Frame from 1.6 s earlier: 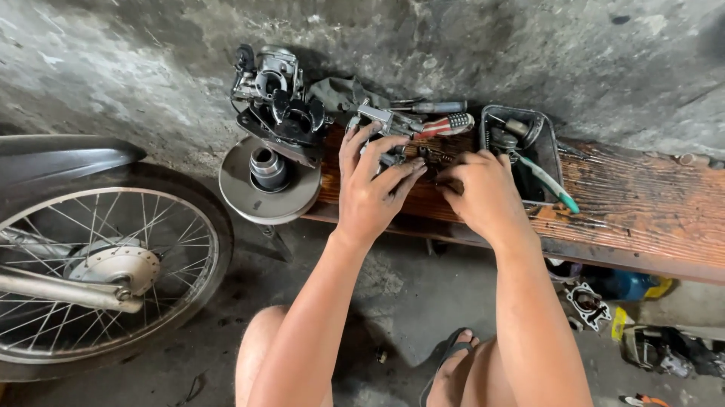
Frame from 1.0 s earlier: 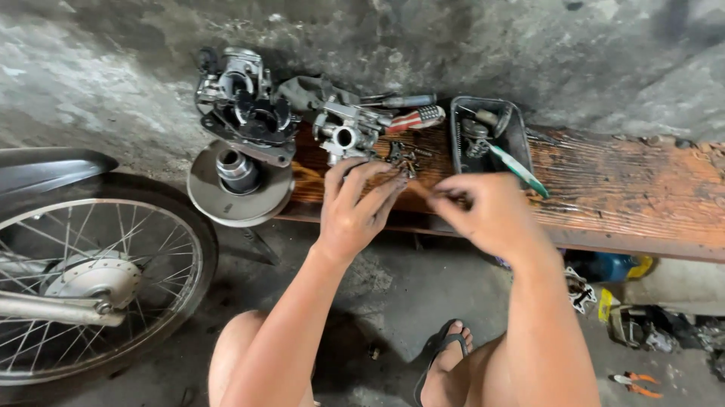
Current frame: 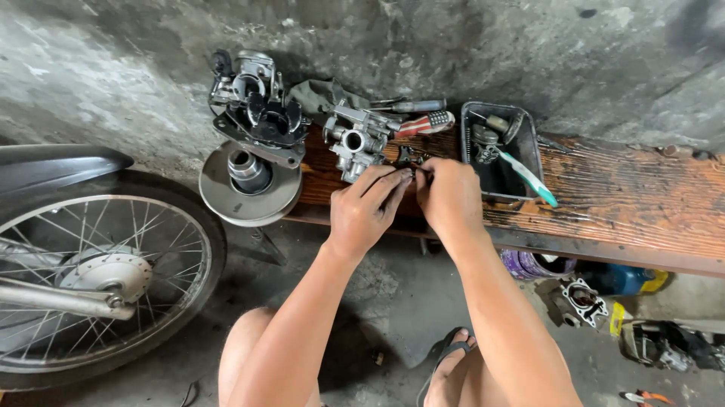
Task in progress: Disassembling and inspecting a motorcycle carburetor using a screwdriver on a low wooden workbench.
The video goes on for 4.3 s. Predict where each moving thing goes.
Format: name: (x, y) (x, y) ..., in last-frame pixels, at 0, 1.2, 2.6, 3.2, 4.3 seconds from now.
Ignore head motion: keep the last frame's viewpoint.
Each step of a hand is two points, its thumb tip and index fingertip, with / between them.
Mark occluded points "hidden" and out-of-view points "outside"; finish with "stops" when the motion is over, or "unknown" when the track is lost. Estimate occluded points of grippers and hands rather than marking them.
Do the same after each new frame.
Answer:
left hand: (405, 173)/(406, 173) (400, 175)/(404, 167) (410, 177)/(411, 173) (410, 178)/(409, 174) (387, 179)/(392, 172)
right hand: (420, 175)/(424, 169) (423, 167)/(417, 166) (427, 181)/(428, 170) (425, 178)/(421, 174) (413, 185)/(403, 174)

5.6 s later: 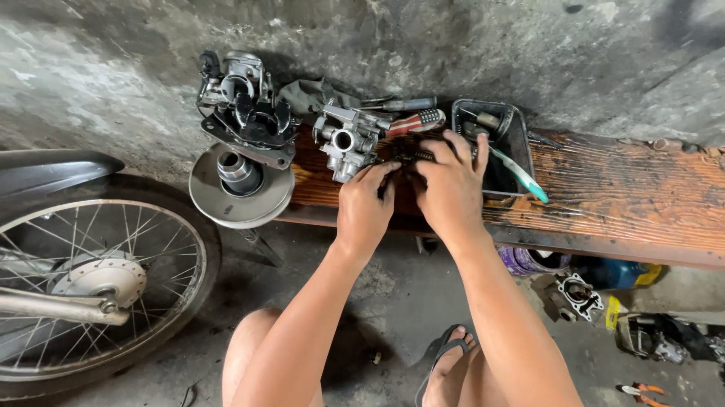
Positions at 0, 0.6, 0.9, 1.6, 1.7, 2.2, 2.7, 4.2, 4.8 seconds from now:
left hand: (388, 181)/(396, 163) (381, 183)/(390, 162) (382, 183)/(392, 162) (384, 183)/(401, 162) (385, 181)/(402, 161) (382, 188)/(402, 158) (382, 192)/(401, 158) (358, 174)/(301, 121) (380, 167)/(316, 129)
right hand: (415, 181)/(418, 173) (411, 178)/(411, 168) (417, 178)/(415, 168) (434, 180)/(431, 164) (433, 181)/(431, 164) (433, 183)/(432, 165) (429, 185)/(429, 166) (375, 181)/(373, 149) (372, 187)/(382, 129)

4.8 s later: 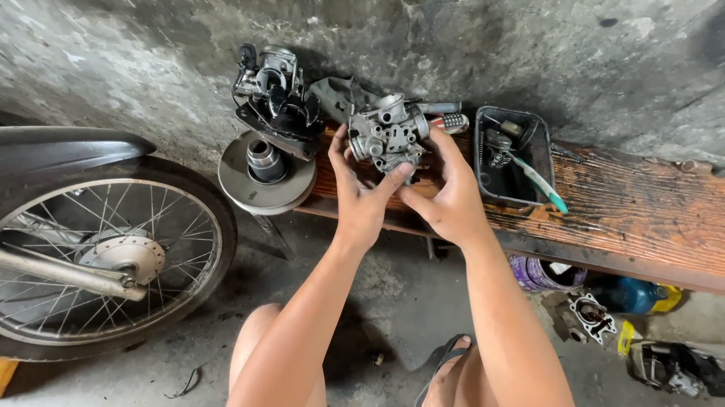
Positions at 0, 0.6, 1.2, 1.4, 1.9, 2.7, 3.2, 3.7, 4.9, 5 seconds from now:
silver carburetor body: (389, 137) (403, 139) (387, 153) (372, 151) (379, 146) (382, 141) (384, 147) (396, 149) (384, 151) (382, 150)
screwdriver with stars-and-stripes handle: (444, 123) (444, 123) (444, 123) (444, 123) (444, 123) (454, 130) (460, 134) (457, 148) (440, 169) (433, 174)
left hand: (407, 167)/(346, 126) (394, 157)/(365, 126) (412, 178)/(365, 130) (390, 165)/(357, 147) (400, 160)/(364, 149) (401, 162)/(363, 146) (404, 161)/(370, 146) (389, 152)/(378, 151) (411, 179)/(359, 127) (406, 177)/(360, 122)
right hand: (397, 186)/(412, 130) (401, 191)/(430, 136) (397, 190)/(398, 143) (398, 196)/(388, 138) (433, 151)/(421, 127) (438, 135)/(432, 109) (469, 135)/(460, 127) (425, 168)/(442, 166) (403, 189)/(427, 170) (410, 191)/(428, 169)

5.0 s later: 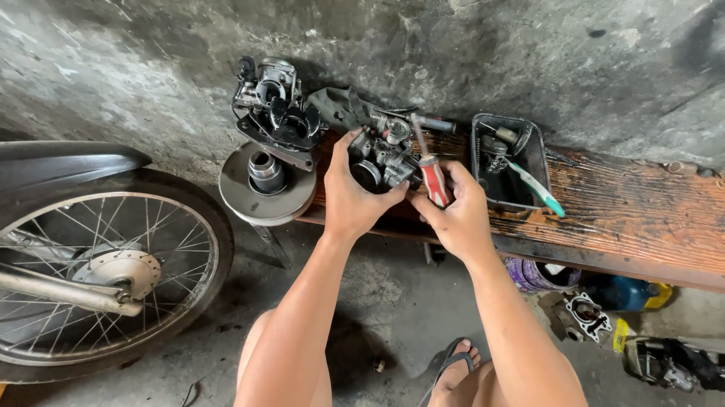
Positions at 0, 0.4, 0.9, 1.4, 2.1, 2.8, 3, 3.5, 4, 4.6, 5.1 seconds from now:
screwdriver with stars-and-stripes handle: (433, 177) (448, 188) (448, 227) (450, 224) (448, 228) (448, 221) (450, 225) (448, 220) (457, 213) (472, 205) (474, 170)
left hand: (408, 181)/(361, 128) (406, 188)/(368, 131) (405, 190)/(371, 133) (408, 189)/(373, 132) (406, 187)/(369, 133) (406, 191)/(371, 133) (412, 190)/(373, 133) (409, 190)/(373, 137) (408, 187)/(368, 135) (412, 183)/(371, 129) (414, 175)/(404, 167)
right hand: (411, 195)/(428, 173) (446, 199)/(454, 183) (445, 236)/(446, 221) (446, 230)/(446, 214) (458, 215)/(444, 230) (444, 227)/(444, 221) (460, 220)/(442, 218) (447, 232)/(448, 214) (471, 218)/(474, 204) (483, 211)/(488, 201) (475, 175)/(487, 166)

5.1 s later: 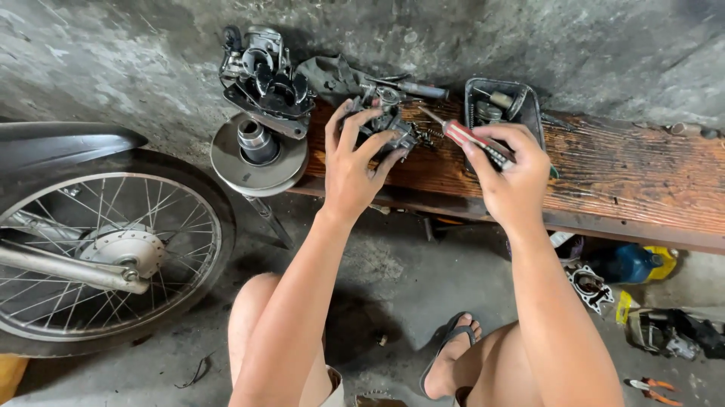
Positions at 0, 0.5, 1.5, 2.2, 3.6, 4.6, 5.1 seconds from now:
screwdriver with stars-and-stripes handle: (466, 138) (427, 107) hidden (438, 107) stops
left hand: (405, 146)/(394, 137) (400, 149)/(382, 120) (395, 149)/(385, 117) (391, 151)/(387, 117) (403, 146)/(387, 119) stops
right hand: (466, 143)/(478, 133) (424, 121)/(424, 100) (403, 133)/(399, 123) (402, 135)/(401, 126) (402, 137)/(401, 128) stops

